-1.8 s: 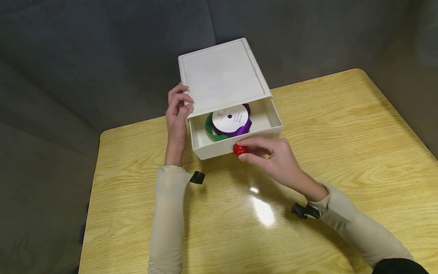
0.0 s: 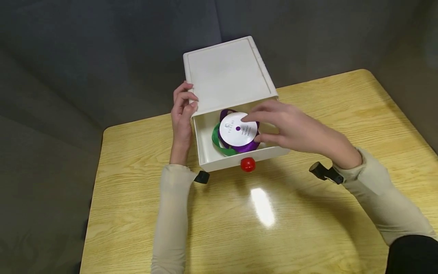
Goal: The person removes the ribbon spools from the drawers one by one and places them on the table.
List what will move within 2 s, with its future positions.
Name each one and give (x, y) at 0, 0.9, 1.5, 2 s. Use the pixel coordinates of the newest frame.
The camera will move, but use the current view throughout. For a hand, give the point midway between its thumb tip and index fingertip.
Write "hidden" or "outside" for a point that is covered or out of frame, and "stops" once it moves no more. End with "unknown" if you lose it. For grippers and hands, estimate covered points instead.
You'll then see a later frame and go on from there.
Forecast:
right hand: (250, 132) (246, 142) (242, 138) (237, 139)

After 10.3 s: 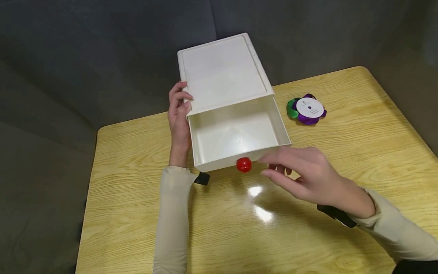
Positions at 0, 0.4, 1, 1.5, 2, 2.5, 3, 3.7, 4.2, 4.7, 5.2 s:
white top drawer with red knob: (243, 157) (243, 157) (243, 157) (242, 153) (238, 143) (234, 130) (232, 120) stops
right hand: (263, 168) (247, 177) (240, 168) (240, 162) (234, 151) (231, 135) (229, 126) (229, 122) (234, 138) stops

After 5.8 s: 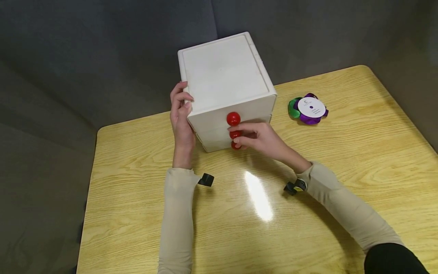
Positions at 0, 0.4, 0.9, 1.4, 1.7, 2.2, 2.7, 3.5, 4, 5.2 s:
white middle drawer with red knob: (235, 133) (235, 134) (236, 135) (237, 139) (237, 141) (238, 144) (240, 148) (242, 156) (243, 161) (243, 164)
right hand: (232, 137) (232, 136) (233, 138) (234, 142) (235, 144) (236, 150) (237, 154) (240, 162) (241, 168) (251, 142)

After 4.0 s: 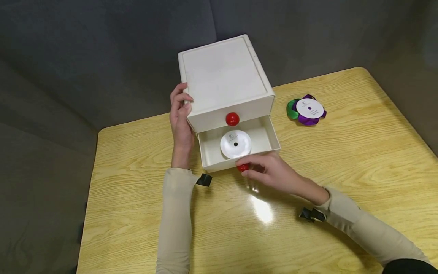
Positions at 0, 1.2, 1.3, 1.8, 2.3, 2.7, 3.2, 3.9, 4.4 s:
white spool of pale patterned ribbon: (235, 145) (235, 145) (235, 145) (235, 145) (235, 145) (236, 148) (235, 147) (242, 143) (269, 132)
right hand: (240, 168) (250, 142) (248, 142) (241, 147) (243, 151) (240, 152) (236, 152) (246, 144) (273, 138)

